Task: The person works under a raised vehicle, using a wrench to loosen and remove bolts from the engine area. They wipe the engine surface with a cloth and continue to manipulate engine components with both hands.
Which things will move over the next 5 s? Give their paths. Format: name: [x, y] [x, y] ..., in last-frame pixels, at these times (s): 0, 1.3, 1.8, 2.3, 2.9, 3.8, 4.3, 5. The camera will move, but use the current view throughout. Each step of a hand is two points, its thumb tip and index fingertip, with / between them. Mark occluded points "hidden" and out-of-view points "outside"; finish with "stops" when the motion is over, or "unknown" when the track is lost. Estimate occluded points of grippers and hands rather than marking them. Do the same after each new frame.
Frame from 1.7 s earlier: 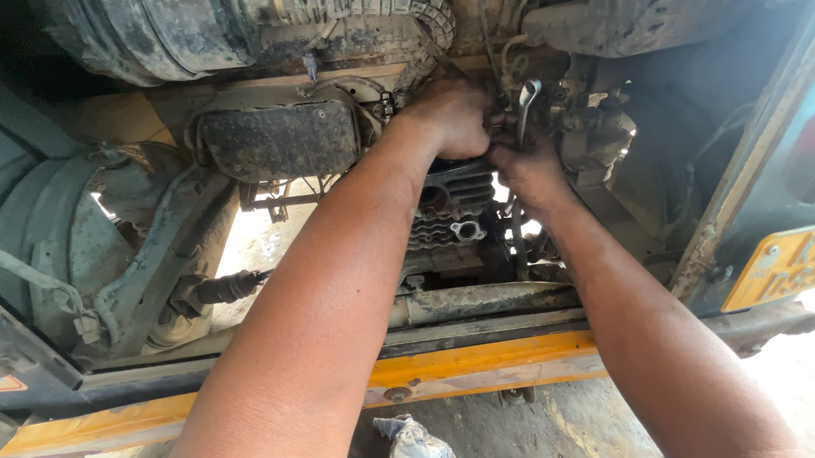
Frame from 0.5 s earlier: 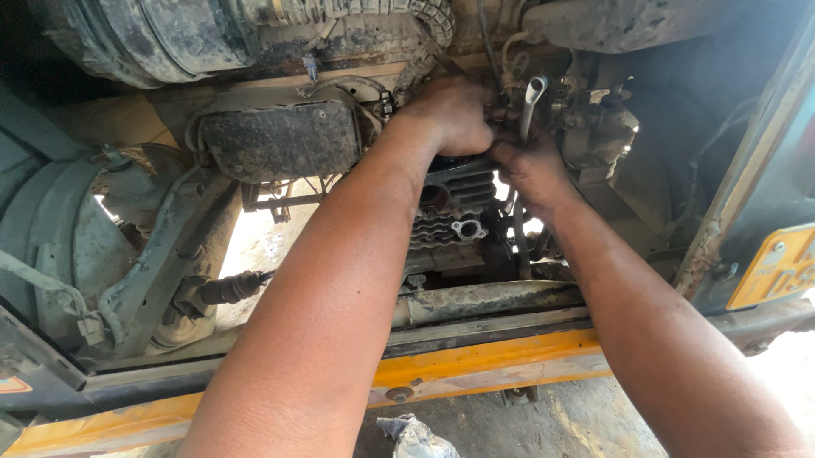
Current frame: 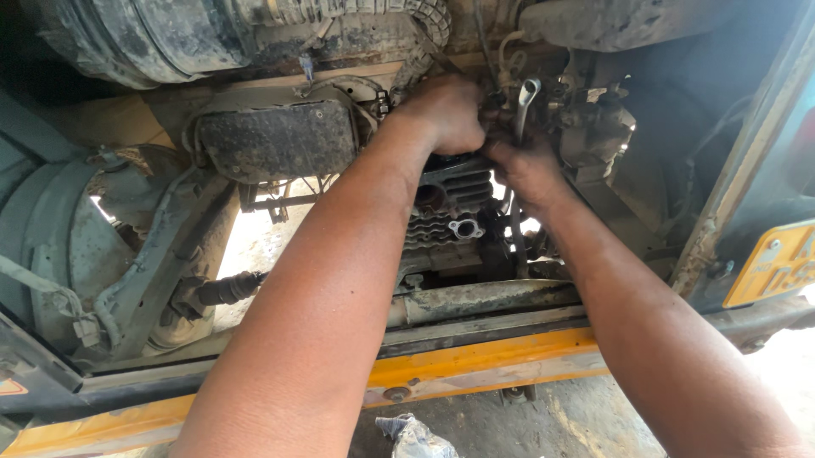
silver ring wrench: [521, 116] [518, 118] [523, 115] [520, 117] [519, 116] [518, 123] [516, 127] [505, 147]
left hand: [466, 136]/[470, 126] [472, 136]/[474, 113] [482, 137]/[479, 113] [475, 136]/[474, 116] [489, 135]/[480, 117] [485, 136]/[482, 118] [476, 137]/[481, 121] [473, 88]/[463, 89]
right hand: [487, 150]/[485, 118] [480, 148]/[484, 113] [483, 148]/[485, 111] [483, 150]/[486, 117] [478, 147]/[480, 109] [484, 150]/[483, 123] [477, 149]/[481, 111] [488, 156]/[488, 138]

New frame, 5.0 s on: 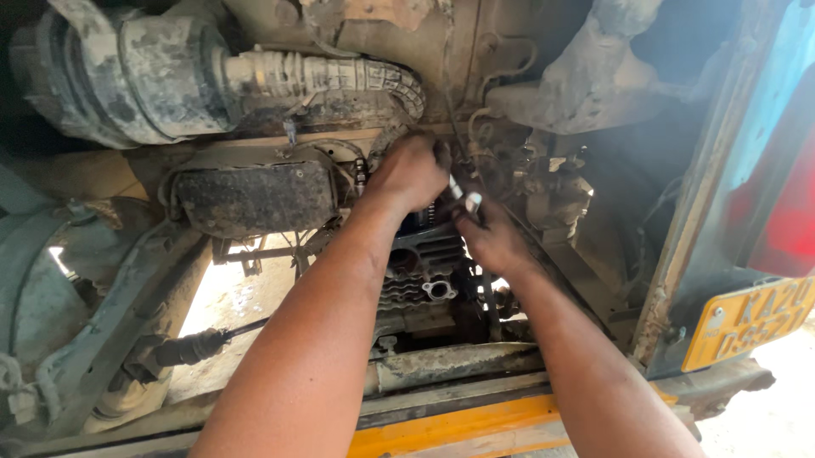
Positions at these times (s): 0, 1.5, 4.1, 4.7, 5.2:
silver ring wrench: [475, 210] [473, 217] [539, 417] [508, 287] [493, 224]
left hand: [443, 159]/[435, 158] [441, 135]/[433, 136] [433, 138]/[420, 129] [437, 174]/[432, 163] unknown
right hand: [459, 218]/[459, 201] [443, 231]/[449, 187] [564, 437]/[544, 442] [502, 246]/[510, 238] [489, 244]/[500, 227]

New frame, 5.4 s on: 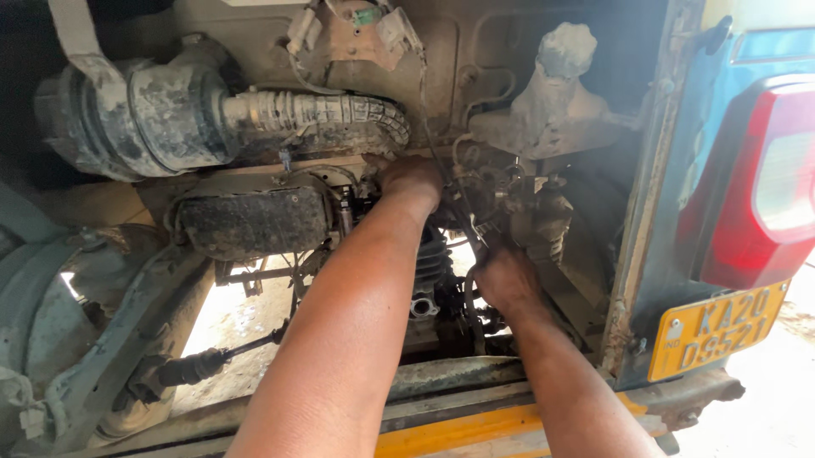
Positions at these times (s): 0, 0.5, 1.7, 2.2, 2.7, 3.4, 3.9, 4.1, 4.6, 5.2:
silver ring wrench: [481, 239] [481, 242] [489, 261] [472, 237] [481, 235] [495, 232] hidden hidden hidden hidden
right hand: [480, 263]/[487, 240] [480, 267]/[488, 249] [479, 250]/[467, 241] [474, 238]/[477, 244] [455, 211]/[457, 207] [455, 209]/[449, 218] [469, 242]/[476, 243] [478, 236]/[484, 235] [465, 214]/[494, 223] [473, 204]/[491, 203]

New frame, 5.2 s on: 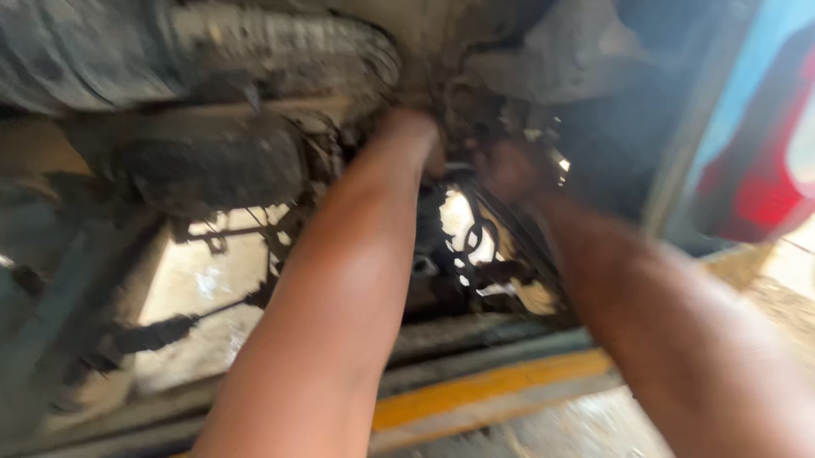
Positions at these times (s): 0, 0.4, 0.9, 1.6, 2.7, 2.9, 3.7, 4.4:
silver ring wrench: hidden [470, 161] [494, 164] hidden hidden hidden [477, 181] [501, 161]
right hand: [464, 153]/[480, 154] [459, 167]/[465, 145] [461, 185]/[470, 192] [469, 174]/[477, 171] [471, 152]/[493, 159] [466, 148]/[489, 156] [501, 197]/[521, 192] [517, 153]/[505, 154]

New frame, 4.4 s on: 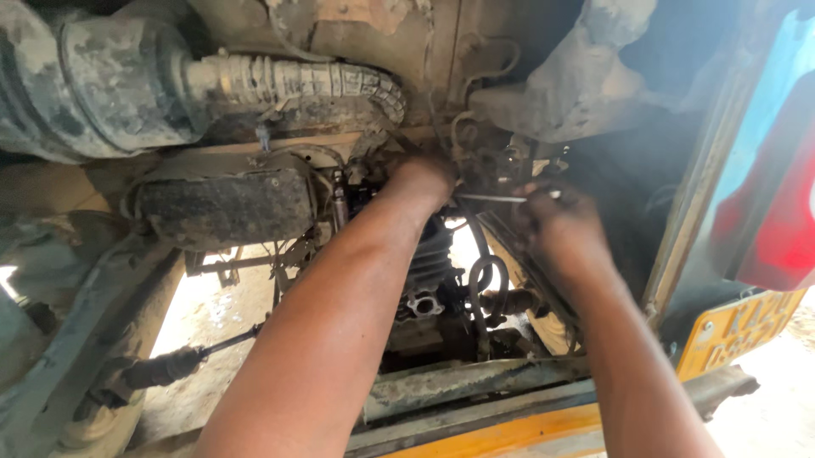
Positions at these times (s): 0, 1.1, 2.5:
right hand: [521, 190]/[510, 191] [485, 142]/[479, 142] [533, 205]/[525, 198]

